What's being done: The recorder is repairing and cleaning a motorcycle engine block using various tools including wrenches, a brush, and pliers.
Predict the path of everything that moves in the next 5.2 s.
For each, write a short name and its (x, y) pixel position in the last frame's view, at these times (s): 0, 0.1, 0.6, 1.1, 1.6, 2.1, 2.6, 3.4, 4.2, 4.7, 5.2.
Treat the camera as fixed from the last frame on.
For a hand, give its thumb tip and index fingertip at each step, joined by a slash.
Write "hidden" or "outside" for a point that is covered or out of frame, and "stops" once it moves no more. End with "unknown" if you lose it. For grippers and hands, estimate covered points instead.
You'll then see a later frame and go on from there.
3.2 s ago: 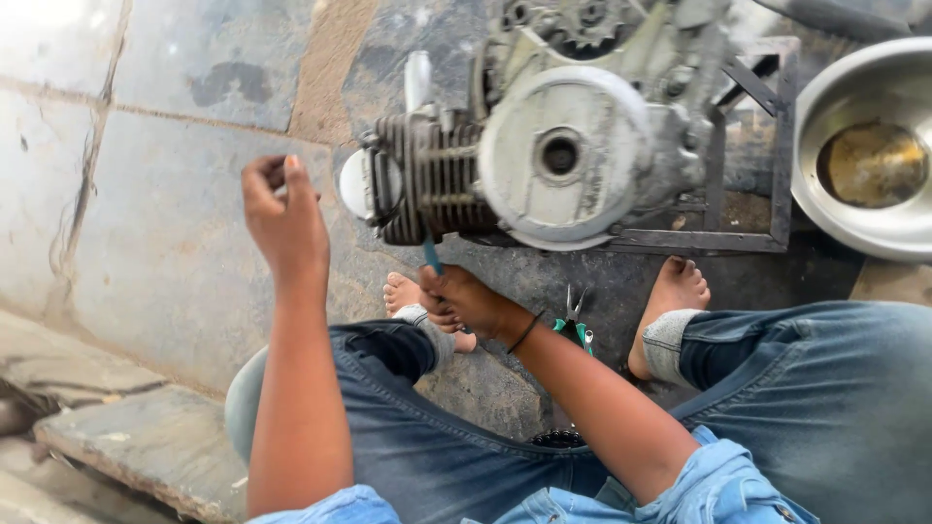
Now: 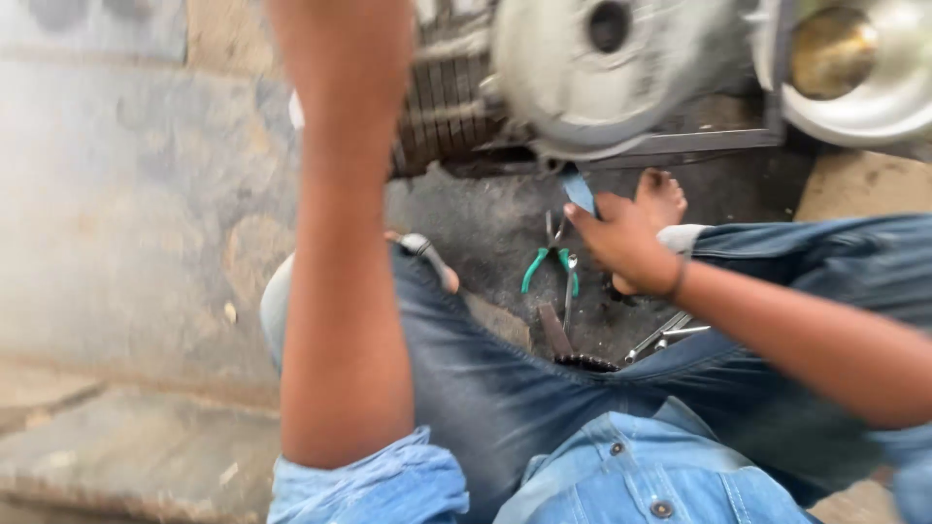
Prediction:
blue scraper blade: (578, 191) (628, 206) (640, 163) (612, 226) (644, 147) (661, 123) (676, 137) (688, 119) (917, 390) (635, 297) (635, 297)
right hand: (570, 210)/(581, 228) (626, 214)/(643, 233) (669, 174)/(687, 191) (648, 230)/(663, 222) (681, 155)/(698, 155) (680, 136)/(698, 148) (713, 151)/(710, 178) (714, 135)/(711, 146) (846, 360)/(848, 351) (707, 347)/(708, 344) (688, 387)/(690, 390)

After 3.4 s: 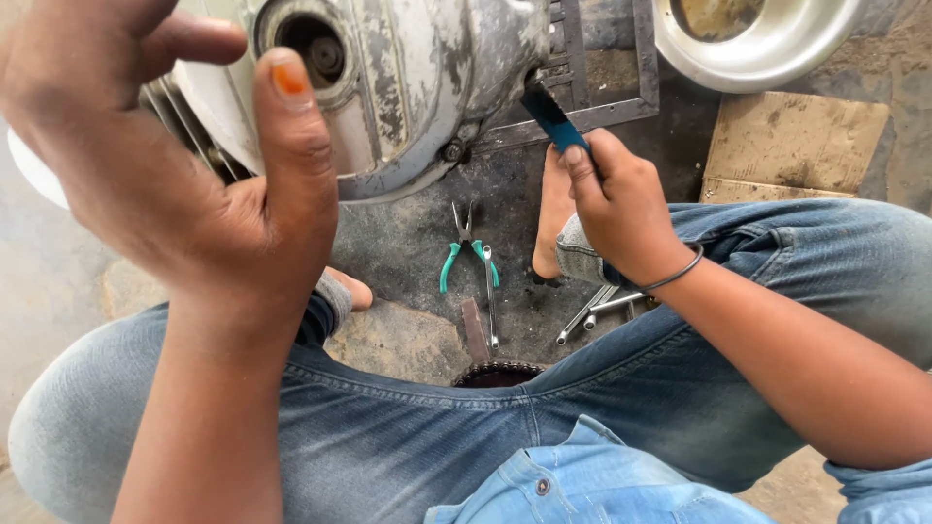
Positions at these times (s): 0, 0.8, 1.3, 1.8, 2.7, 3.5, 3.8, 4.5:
blue scraper blade: (555, 121) (909, 343) (664, 301) stops
long silver ring wrench: (491, 295) (491, 295) (491, 295) (491, 295) (491, 295) (491, 295) (491, 295) (539, 313)
left hand: (274, 154)/(169, 55) (473, 41)/outside (565, 186)/(577, 178) (511, 211)/(509, 204) (571, 188)/(569, 178) (648, 66)/(647, 49) (625, 4)/outside outside
right hand: (566, 152)/(570, 160) (791, 330)/(793, 316) (659, 330)/(660, 325) (654, 366)/(658, 368) (627, 320)/(634, 337) (574, 241)/(573, 233) (618, 321)/(619, 306) (538, 295)/(545, 289)

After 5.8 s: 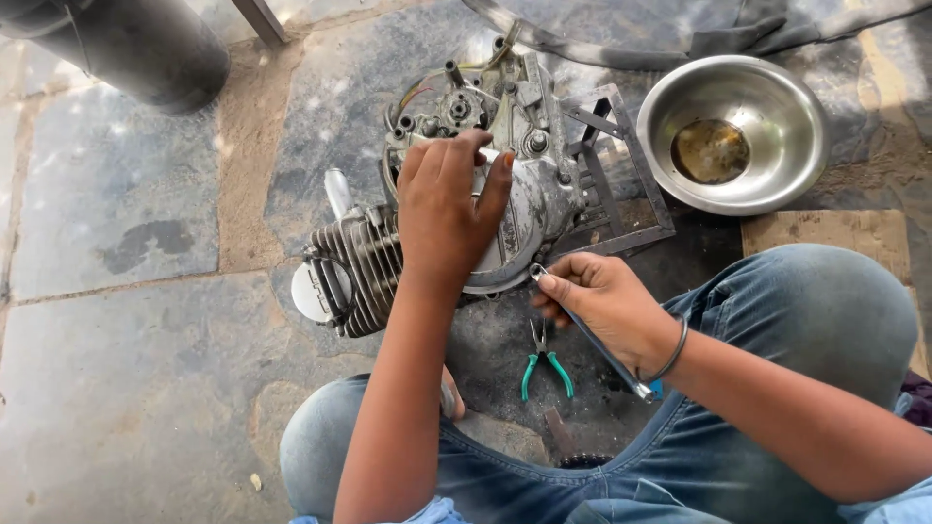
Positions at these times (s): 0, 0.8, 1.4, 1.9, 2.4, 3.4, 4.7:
long silver ring wrench: (591, 333) (585, 317) (640, 310) (660, 260) (640, 330) (599, 328) (582, 320)
left hand: (507, 153)/(484, 133) (512, 162)/(488, 137) (521, 187)/(499, 154) (507, 188)/(490, 167) (581, 349)/(583, 316) (517, 227)/(485, 224) outside
right hand: (545, 279)/(540, 286) (560, 277)/(571, 273) (567, 276)/(558, 242) (581, 245)/(606, 245) (581, 320)/(583, 284) (582, 311)/(569, 310) (570, 298)/(552, 303)

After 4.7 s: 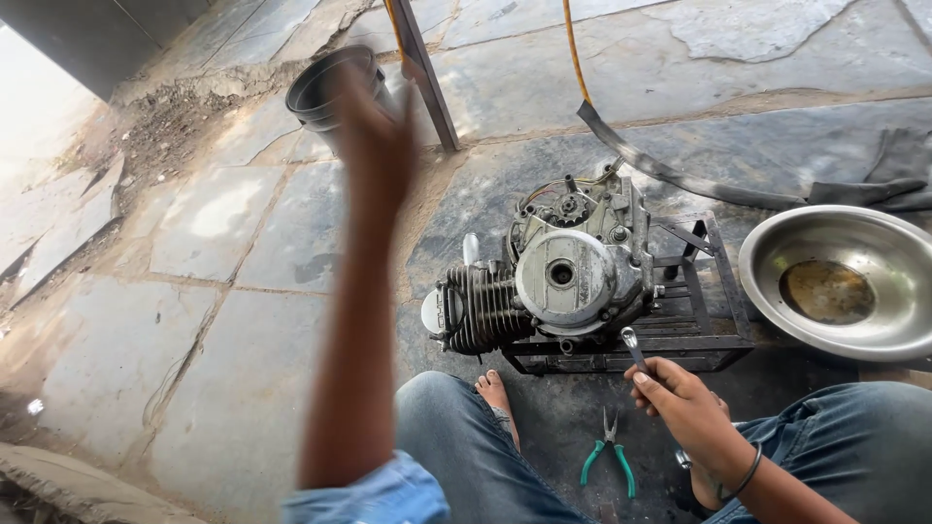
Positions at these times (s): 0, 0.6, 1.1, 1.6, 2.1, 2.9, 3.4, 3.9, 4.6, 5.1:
long silver ring wrench: (655, 396) (644, 400) (609, 402) (660, 393) (608, 397) (674, 370) (605, 402) (698, 344) (714, 338) (694, 368)
left hand: (408, 80)/(369, 57) (593, 286)/(595, 265) (597, 294)/(600, 271) (600, 299)/(602, 279) (600, 296)/(601, 274) (601, 303)/(603, 278) (602, 307)/(603, 277) (604, 315)/(606, 279) (606, 317)/(606, 280) (608, 321)/(612, 287)
right hand: (649, 375)/(631, 376) (646, 377)/(631, 371) (617, 352)/(598, 351) (642, 354)/(626, 356) (604, 352)/(594, 343) (642, 341)/(633, 331) (611, 353)/(600, 364) (650, 321)/(654, 326) (635, 325)/(656, 323) (649, 390)/(637, 311)

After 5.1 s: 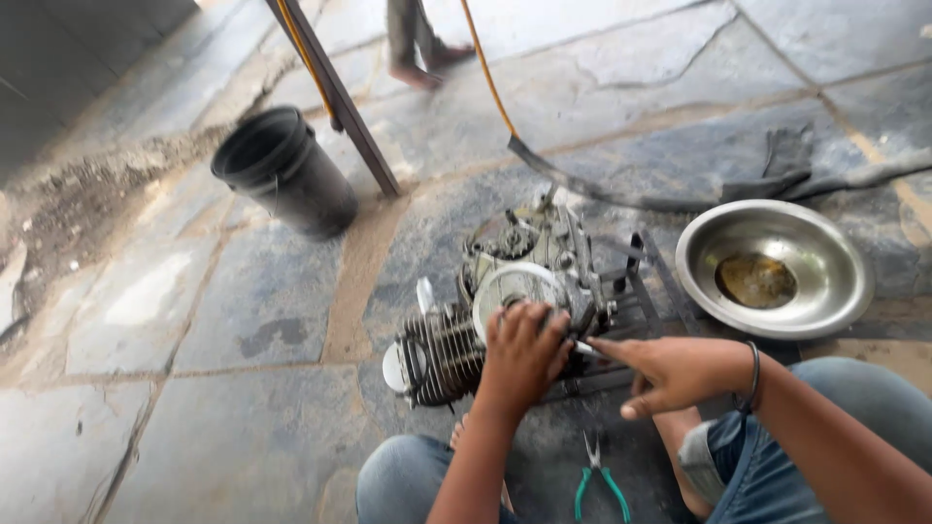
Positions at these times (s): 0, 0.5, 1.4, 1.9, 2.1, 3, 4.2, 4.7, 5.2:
long silver ring wrench: (655, 376) (637, 404) (631, 426) (632, 435) (634, 439) (623, 417) (615, 403) (619, 406) (613, 401)
left hand: (568, 348)/(564, 316) (601, 374)/(581, 346) (603, 370)/(581, 357) (603, 371)/(582, 360) (598, 368)/(582, 359) (577, 344)/(571, 321) (558, 317)/(535, 278) (558, 324)/(532, 280) (557, 331)/(531, 287)
right hand: (620, 408)/(593, 331) (612, 349)/(595, 374) (725, 326)/(675, 324) (714, 317)/(679, 319) (601, 386)/(595, 379) (602, 392)/(590, 392) (632, 372)/(623, 413) (600, 396)/(616, 421) (604, 409)/(603, 391)

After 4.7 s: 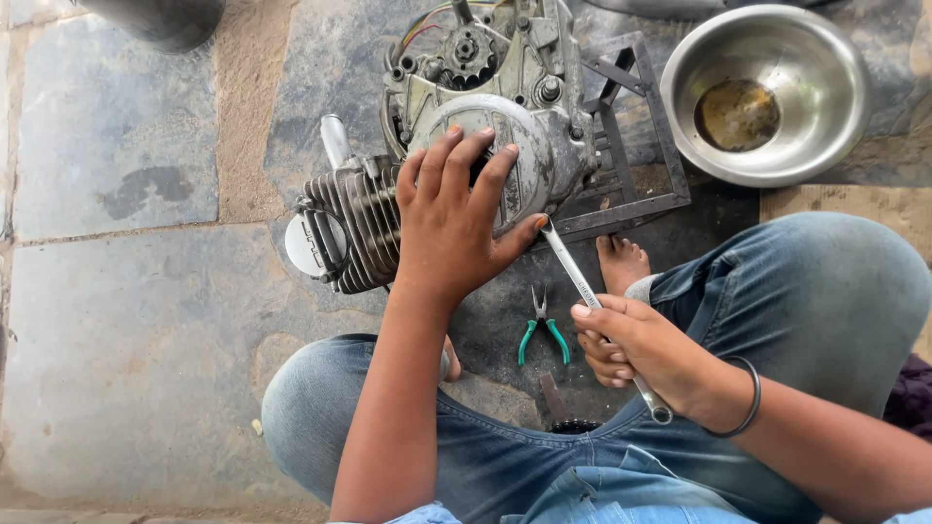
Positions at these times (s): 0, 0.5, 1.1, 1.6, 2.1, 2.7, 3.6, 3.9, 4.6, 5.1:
long silver ring wrench: (604, 320) (594, 309) (647, 274) (636, 274) (632, 277) (642, 282) (617, 303) (626, 305) (627, 308) (617, 305)
left hand: (540, 217)/(508, 150) (538, 227)/(506, 162) (537, 224)/(506, 160) (534, 223)/(503, 162) (546, 255)/(507, 157) (559, 241)/(563, 230) (579, 242)/(547, 242) (587, 250)/(549, 242) (585, 253)/(549, 241) (592, 238)/(551, 240)
right hand: (582, 307)/(599, 337) (583, 320)/(581, 296) (642, 274)/(643, 270) (631, 269)/(627, 263) (611, 310)/(617, 257) (646, 256)/(640, 294) (595, 287)/(593, 276) (731, 215)/(657, 162) (641, 280)/(610, 216) (588, 354)/(583, 280)

